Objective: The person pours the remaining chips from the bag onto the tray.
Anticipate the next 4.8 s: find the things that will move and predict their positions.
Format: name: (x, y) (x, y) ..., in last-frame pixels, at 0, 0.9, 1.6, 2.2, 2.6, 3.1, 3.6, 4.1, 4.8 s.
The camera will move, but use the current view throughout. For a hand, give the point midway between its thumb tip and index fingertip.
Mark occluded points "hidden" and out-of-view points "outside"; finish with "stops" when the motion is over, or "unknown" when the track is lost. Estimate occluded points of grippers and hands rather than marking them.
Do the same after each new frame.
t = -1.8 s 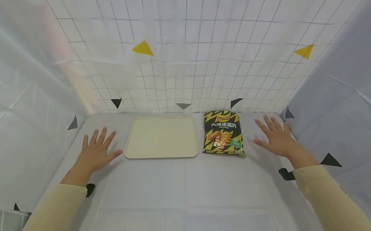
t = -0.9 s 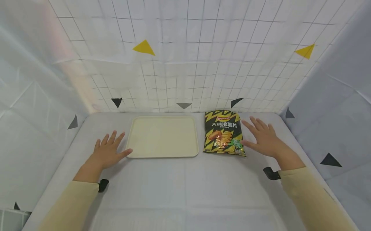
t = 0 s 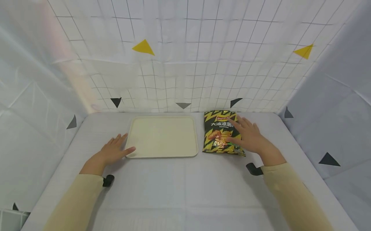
black and yellow chip bag: (222, 132) (222, 132) (222, 132) (222, 132) (224, 132) (225, 131) (227, 130) (227, 128) (229, 120)
right hand: (232, 129) (213, 131) (207, 135) (205, 136) (205, 138) (208, 138) (213, 139) (217, 134) (222, 127)

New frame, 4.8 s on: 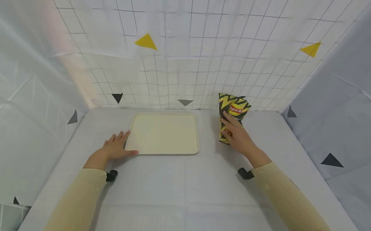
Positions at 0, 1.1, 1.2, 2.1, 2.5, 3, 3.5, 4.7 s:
right hand: (225, 126) (230, 122) (232, 122) (246, 130) (251, 127) (246, 127) (245, 129) (247, 130)

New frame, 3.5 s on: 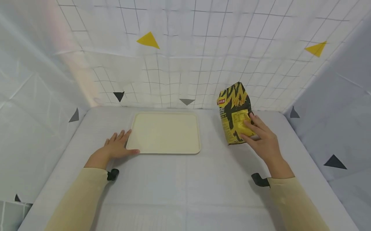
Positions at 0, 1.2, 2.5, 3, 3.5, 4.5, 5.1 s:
black and yellow chip bag: (235, 115) (234, 118) (223, 119) (216, 116) (207, 116) (195, 123) (194, 125)
right hand: (248, 130) (250, 130) (241, 129) (235, 125) (226, 123) (210, 125) (206, 124)

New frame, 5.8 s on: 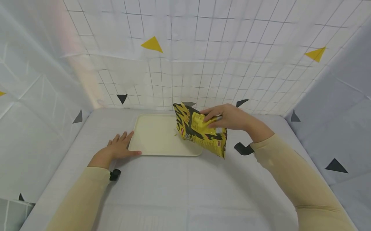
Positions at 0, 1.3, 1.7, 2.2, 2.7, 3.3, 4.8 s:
black and yellow chip bag: (199, 129) (200, 128) (201, 128) (197, 127) (197, 127) (189, 124) (188, 124)
right hand: (209, 125) (210, 124) (210, 124) (208, 124) (206, 124) (201, 122) (198, 119)

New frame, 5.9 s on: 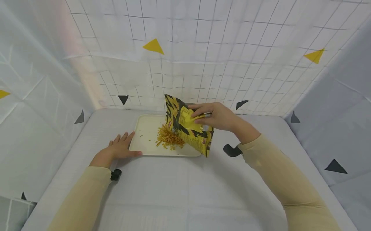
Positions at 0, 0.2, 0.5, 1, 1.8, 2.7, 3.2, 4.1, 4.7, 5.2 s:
black and yellow chip bag: (188, 124) (188, 123) (186, 123) (188, 125) (186, 125) (180, 127) (180, 125) (182, 124) (190, 123) (195, 123)
right hand: (197, 121) (196, 120) (195, 121) (196, 120) (195, 120) (190, 122) (190, 122) (192, 120) (200, 117) (204, 116)

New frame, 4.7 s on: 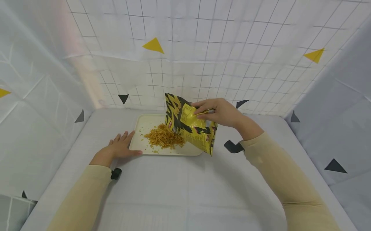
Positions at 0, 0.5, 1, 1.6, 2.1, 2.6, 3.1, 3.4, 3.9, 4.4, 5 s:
black and yellow chip bag: (190, 123) (194, 122) (198, 121) (201, 121) (201, 120) (199, 120) (197, 120) (200, 119) (206, 120) (206, 119) (206, 113)
right hand: (200, 116) (204, 116) (208, 116) (213, 117) (214, 115) (211, 115) (211, 117) (219, 120) (227, 122) (228, 124) (228, 126)

